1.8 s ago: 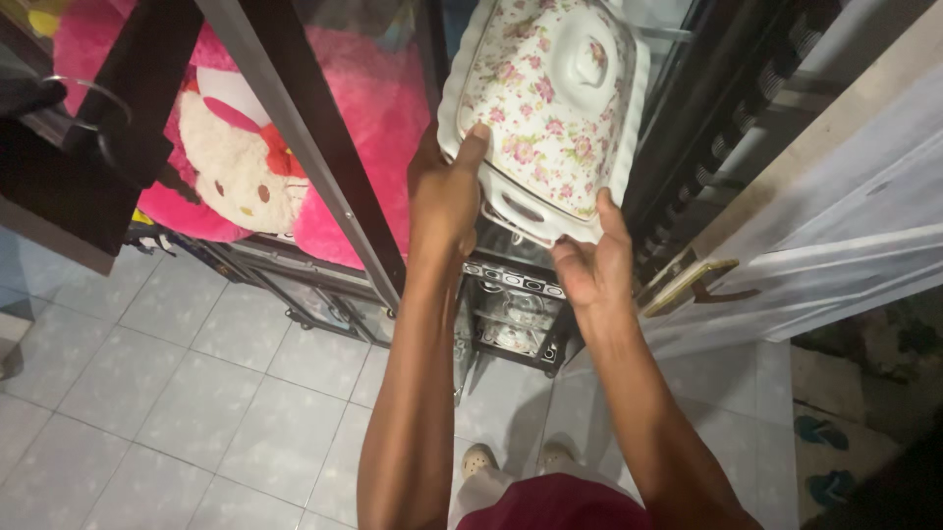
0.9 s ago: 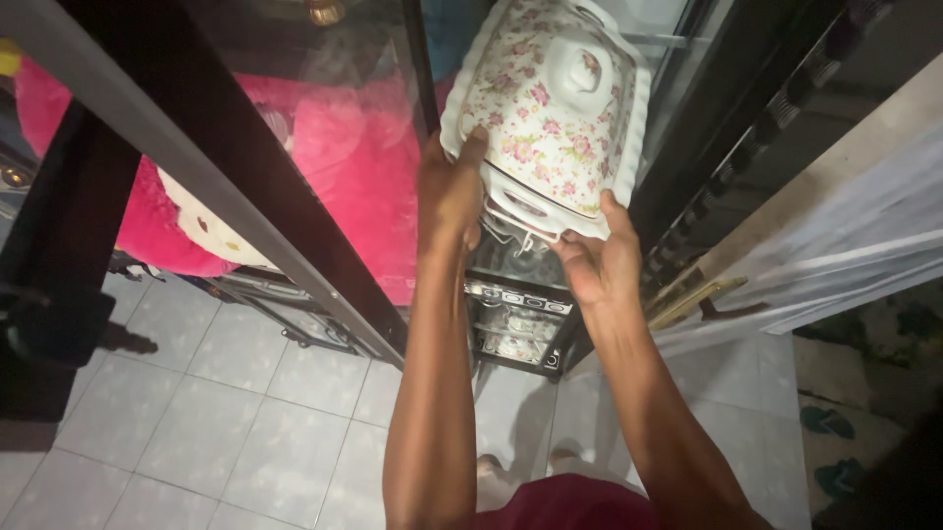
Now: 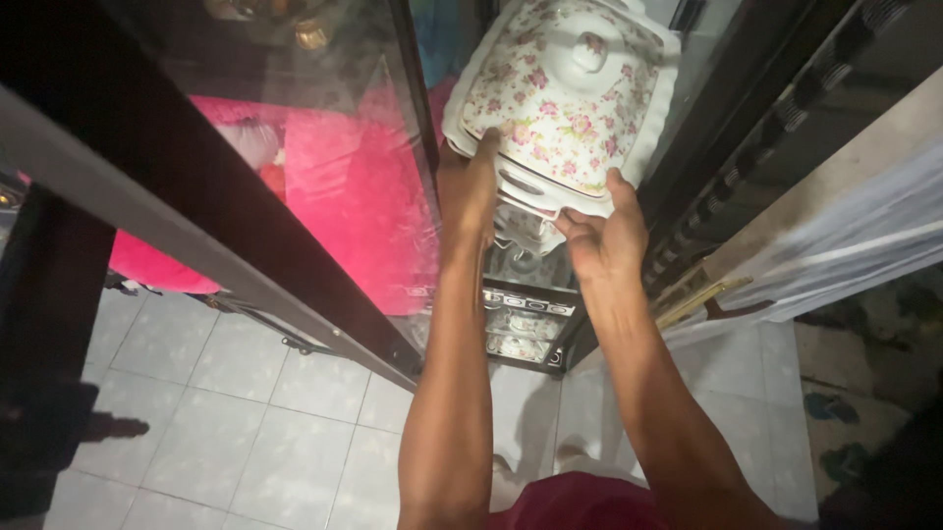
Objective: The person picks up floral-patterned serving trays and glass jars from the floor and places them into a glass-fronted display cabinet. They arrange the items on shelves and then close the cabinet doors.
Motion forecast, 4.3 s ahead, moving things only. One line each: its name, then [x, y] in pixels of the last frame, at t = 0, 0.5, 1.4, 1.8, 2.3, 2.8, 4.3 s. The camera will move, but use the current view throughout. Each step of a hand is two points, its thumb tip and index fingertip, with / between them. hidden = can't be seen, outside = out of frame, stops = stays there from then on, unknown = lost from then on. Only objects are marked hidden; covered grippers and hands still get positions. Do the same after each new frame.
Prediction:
floral lidded ceramic serving dish: [564, 96] [577, 83] [570, 80] [562, 71] [557, 76] [570, 74] [550, 144]
left hand: [492, 133]/[474, 116] [496, 115]/[484, 94] [474, 109]/[475, 95] [489, 132]/[472, 113] [486, 123]/[476, 104] [487, 120]/[488, 103] [698, 510]/[689, 465]
right hand: [615, 175]/[591, 167] [611, 160]/[599, 156] [601, 146]/[592, 138] [591, 140]/[601, 128] [587, 140]/[605, 132] [584, 141]/[605, 134] [711, 527]/[704, 488]

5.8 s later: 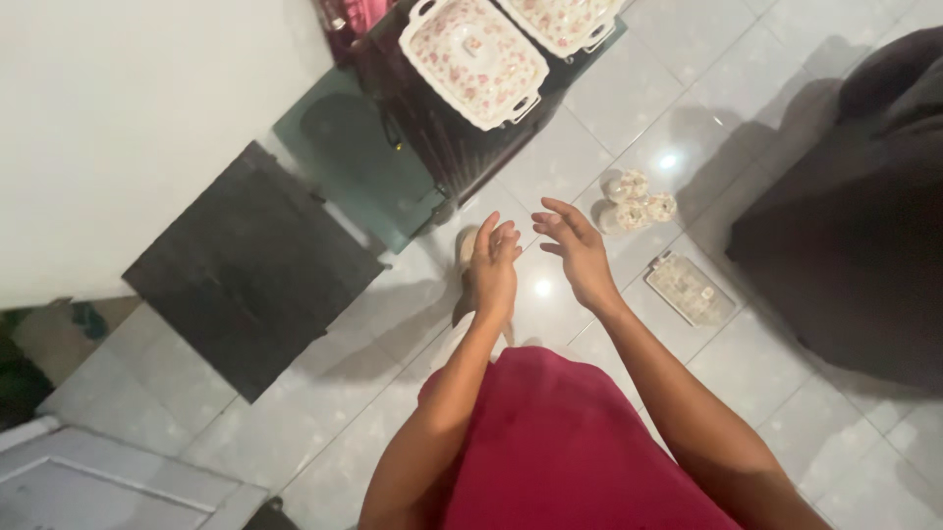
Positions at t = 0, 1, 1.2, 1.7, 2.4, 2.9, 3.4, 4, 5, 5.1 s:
floral lidded ceramic serving dish: [473, 56] [473, 56] [473, 56] [559, 35] [559, 20] [547, 38] [417, 97] [247, 308] outside outside
left hand: [507, 234]/[498, 216] [540, 203]/[515, 196] [528, 189]/[503, 185] [547, 164]/[552, 166] [570, 173]/[549, 152] [554, 193]/[547, 176] [484, 233]/[480, 231] [371, 347]/[371, 337] [242, 507]/[246, 511] [234, 525]/[238, 529]
right hand: [554, 219]/[545, 204] [622, 161]/[625, 155] [617, 149]/[629, 145] [613, 149]/[619, 127] [635, 126]/[628, 121] [618, 156]/[620, 147] [546, 162]/[538, 163] [397, 244]/[389, 244] [160, 425]/[164, 438] [146, 447]/[151, 461]

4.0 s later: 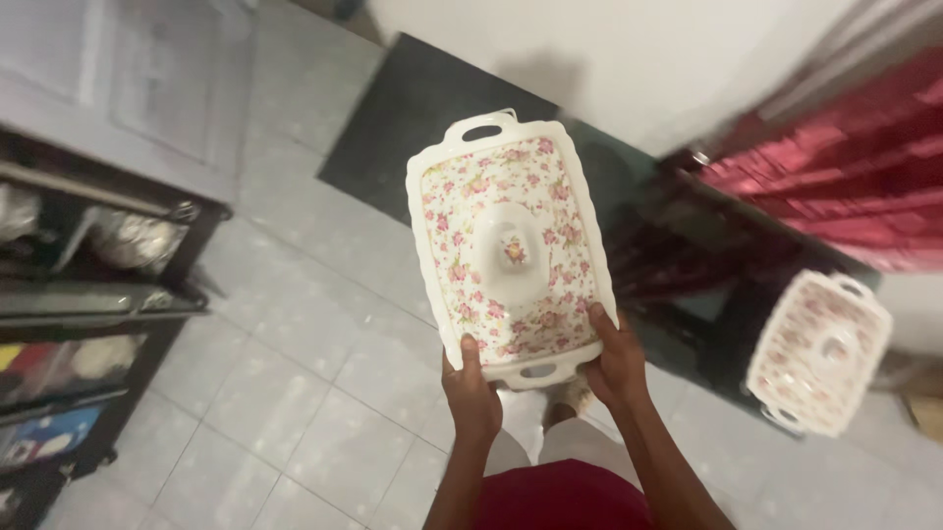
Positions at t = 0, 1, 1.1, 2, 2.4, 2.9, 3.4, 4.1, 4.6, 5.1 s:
floral lidded ceramic serving dish: [510, 250] [128, 197] [93, 199] outside outside outside outside hidden hidden hidden
left hand: [466, 341]/[472, 326] [233, 300]/[230, 297] [210, 302]/[209, 300] outside outside outside outside outside unknown
right hand: [597, 308]/[587, 292] [282, 164]/[269, 171] [254, 164]/[241, 171] outside outside outside outside outside outside outside

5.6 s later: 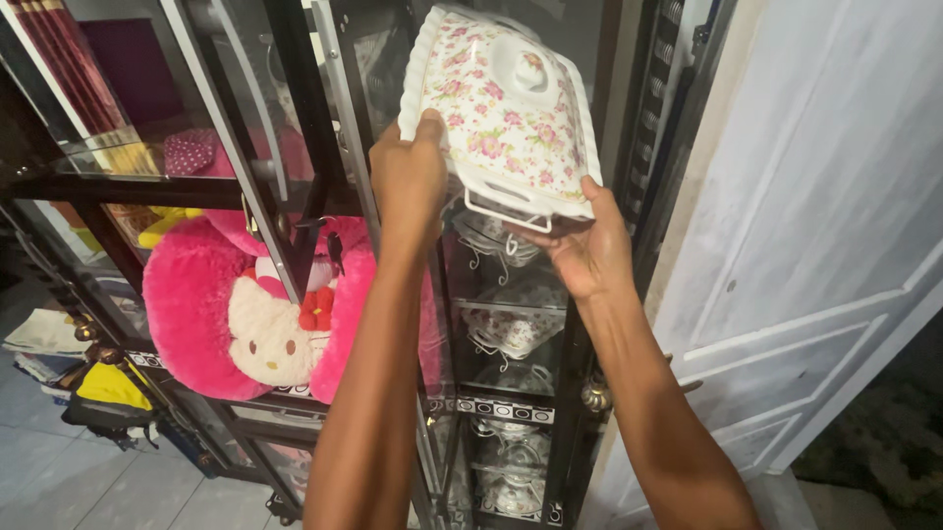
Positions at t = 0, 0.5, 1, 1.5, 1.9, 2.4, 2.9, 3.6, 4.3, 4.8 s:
floral lidded ceramic serving dish: [504, 118] [500, 105] [504, 108] [507, 110] [506, 108] [502, 94] [499, 76] [511, 74] stops
left hand: [431, 113]/[429, 117] [432, 84]/[440, 115] [436, 80]/[436, 106] [441, 79]/[434, 98] [444, 74]/[442, 96] [441, 63]/[441, 88] [453, 46]/[455, 55] [454, 52]/[469, 61] [451, 63]/[472, 64] [444, 59]/[469, 61]
right hand: [588, 181]/[554, 166] [582, 150]/[550, 142] [580, 147]/[553, 144] [577, 146]/[553, 142] [577, 135]/[553, 132] [572, 113]/[555, 113] [569, 92]/[560, 89] [567, 74]/[554, 77] [564, 70]/[554, 72] [562, 65]/[553, 68]

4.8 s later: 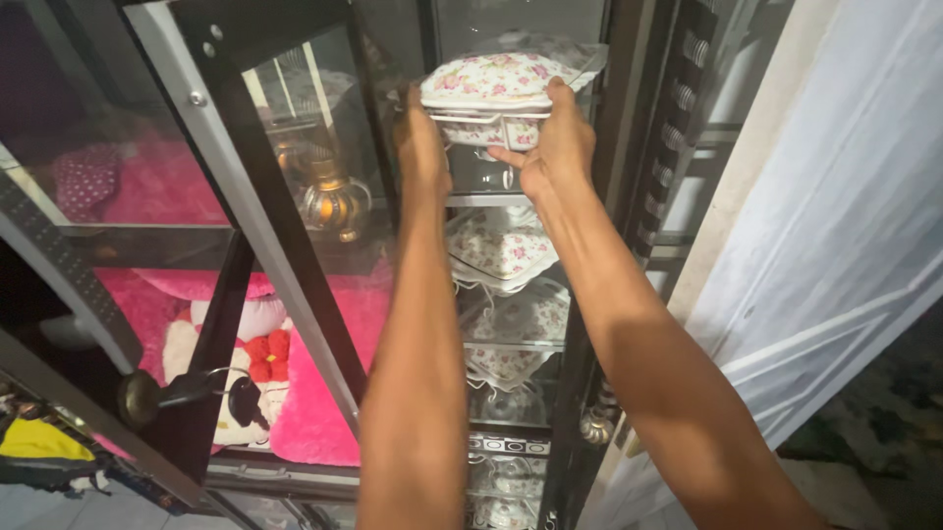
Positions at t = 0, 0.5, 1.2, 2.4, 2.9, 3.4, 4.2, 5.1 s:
floral lidded ceramic serving dish: [497, 97] [489, 99] [495, 103] [503, 91] [505, 102] [497, 141] hidden hidden
left hand: [407, 78]/[437, 77] [418, 95]/[438, 124] [413, 96]/[431, 104] [473, 115]/[421, 106] [483, 135]/[437, 112] [510, 227]/[474, 198] outside unknown
right hand: [555, 83]/[541, 84] [544, 90]/[529, 91] [530, 95]/[531, 100] [514, 108]/[539, 108] [512, 111]/[537, 112] [536, 208]/[547, 181] outside unknown

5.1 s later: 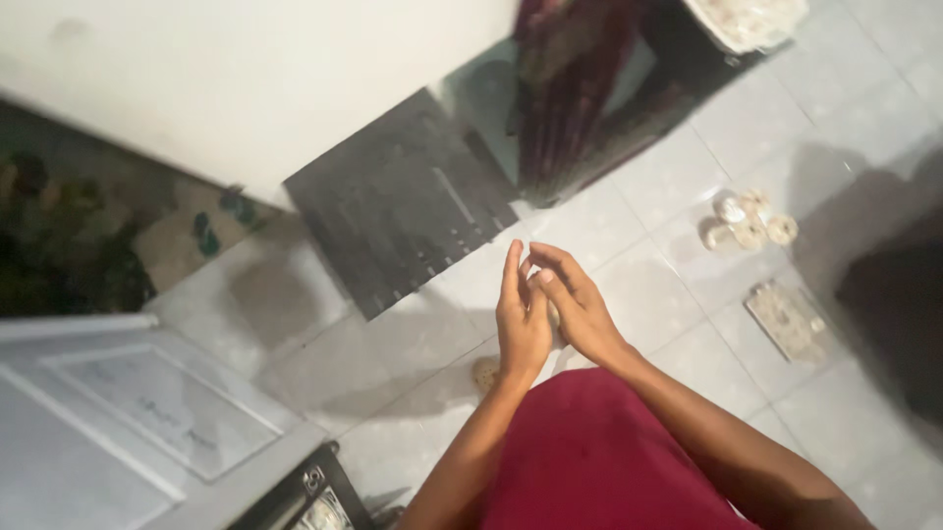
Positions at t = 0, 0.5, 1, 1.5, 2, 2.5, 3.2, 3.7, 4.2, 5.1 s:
floral lidded ceramic serving dish: [748, 18] [748, 18] [748, 18] [748, 18] [748, 18] [822, 116] [847, 98] [852, 87] [814, 99] [528, 236]
left hand: [540, 280]/[517, 244] [701, 260]/[678, 221] [785, 243]/[767, 215] [784, 215]/[760, 195] [719, 217]/[680, 211] [732, 194]/[723, 191] [752, 175]/[747, 176] [753, 179]/[750, 182] [729, 194]/[724, 195] [556, 290]/[547, 287]
right hand: [545, 276]/[535, 247] [714, 250]/[702, 222] [859, 245]/[849, 225] [895, 196]/[877, 187] [852, 174]/[851, 167] [864, 149]/[843, 152] [880, 156]/[863, 151] [886, 155]/[869, 153] [856, 154]/[838, 155] [573, 190]/[563, 196]

